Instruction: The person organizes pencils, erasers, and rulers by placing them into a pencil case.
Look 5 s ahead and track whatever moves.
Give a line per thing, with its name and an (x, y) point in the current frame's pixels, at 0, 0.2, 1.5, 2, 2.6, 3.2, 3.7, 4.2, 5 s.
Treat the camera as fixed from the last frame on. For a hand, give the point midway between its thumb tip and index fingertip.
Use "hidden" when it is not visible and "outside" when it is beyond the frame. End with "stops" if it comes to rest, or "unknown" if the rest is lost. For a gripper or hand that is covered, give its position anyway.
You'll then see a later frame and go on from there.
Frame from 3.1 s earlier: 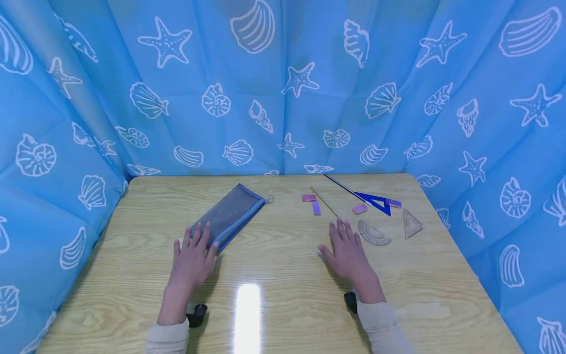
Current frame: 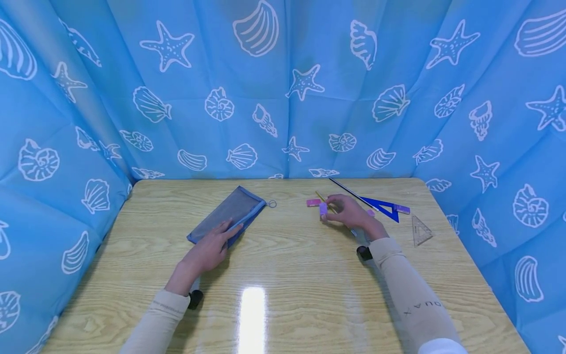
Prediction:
blue mesh pencil case: (228, 217) (228, 217) (246, 216) (243, 213) (240, 216) (240, 216) (244, 218) (248, 222) (246, 216)
purple eraser: (323, 209) (325, 210) (323, 218) (323, 218) (316, 221) (308, 222) (303, 222) stops
left hand: (241, 231) (242, 231) (242, 216) (238, 212) (235, 211) (235, 211) (239, 214) (254, 228) (245, 216)
right hand: (327, 210) (328, 210) (327, 218) (326, 218) (321, 220) (313, 220) (308, 222) stops

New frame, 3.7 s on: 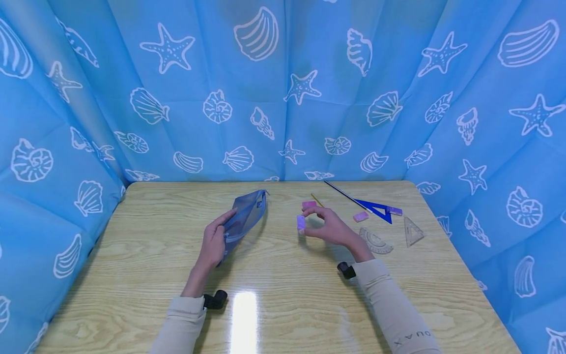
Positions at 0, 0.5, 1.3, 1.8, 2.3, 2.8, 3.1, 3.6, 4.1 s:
purple eraser: (301, 223) (302, 225) (299, 227) (289, 222) (274, 213) (263, 205) (261, 204) (256, 201) (253, 201)
left hand: (236, 216) (252, 230) (243, 218) (240, 215) stops
right hand: (305, 223) (308, 225) (304, 226) (294, 221) (281, 213) (269, 205) (267, 204) (263, 202) (259, 202)

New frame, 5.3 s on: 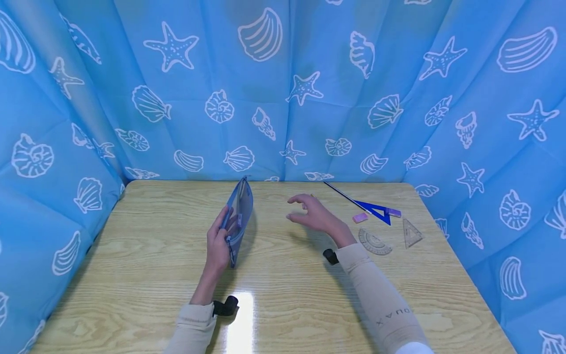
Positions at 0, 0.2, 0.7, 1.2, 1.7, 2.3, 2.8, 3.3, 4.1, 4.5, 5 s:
right hand: (292, 208) (297, 210) (307, 212) (315, 210) (316, 203) (312, 203) (313, 205) (314, 205) (313, 200) (312, 200) (308, 200)

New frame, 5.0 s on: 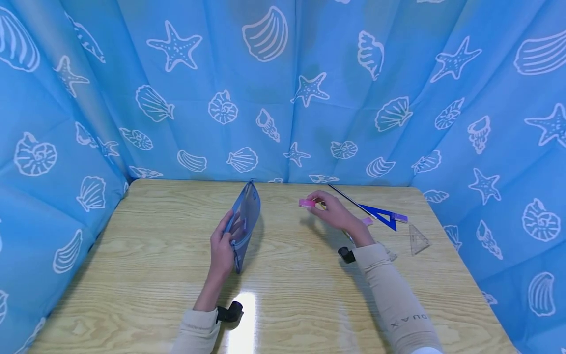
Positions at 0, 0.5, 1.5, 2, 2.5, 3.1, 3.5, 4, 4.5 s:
bright pink eraser: (307, 203) (300, 201) (283, 198) (273, 195) (265, 196) (261, 197) (258, 197) (251, 212) (250, 212)
right hand: (311, 203) (304, 201) (288, 199) (278, 195) (271, 196) (268, 196) (264, 197) (266, 195) (283, 200)

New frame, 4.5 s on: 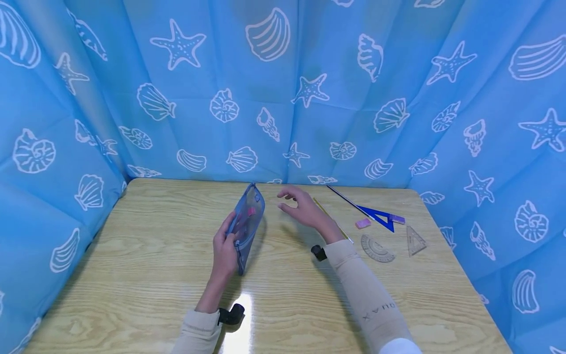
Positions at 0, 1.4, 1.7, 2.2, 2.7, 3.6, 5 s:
yellow pencil: (333, 220) (333, 220) (333, 220) (333, 220) (329, 215) (330, 225) (332, 238)
right hand: (283, 199) (318, 213) (327, 212) (331, 214) (330, 214) (330, 215) (321, 209)

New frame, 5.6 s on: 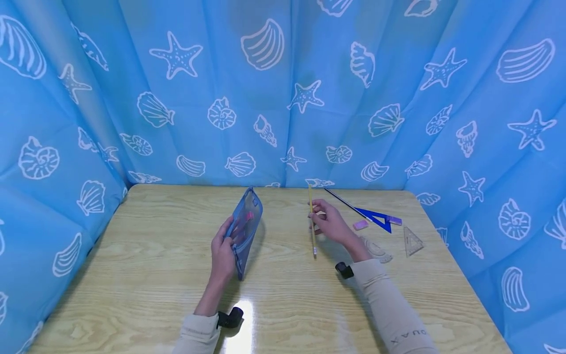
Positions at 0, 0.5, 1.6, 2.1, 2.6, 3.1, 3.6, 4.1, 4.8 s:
yellow pencil: (312, 224) (305, 219) (289, 200) (283, 193) (275, 190) (262, 194) (246, 209) (243, 219) (241, 225)
right hand: (313, 208) (305, 205) (293, 191) (287, 185) (280, 181) (268, 184) (252, 199) (248, 207) (246, 208)

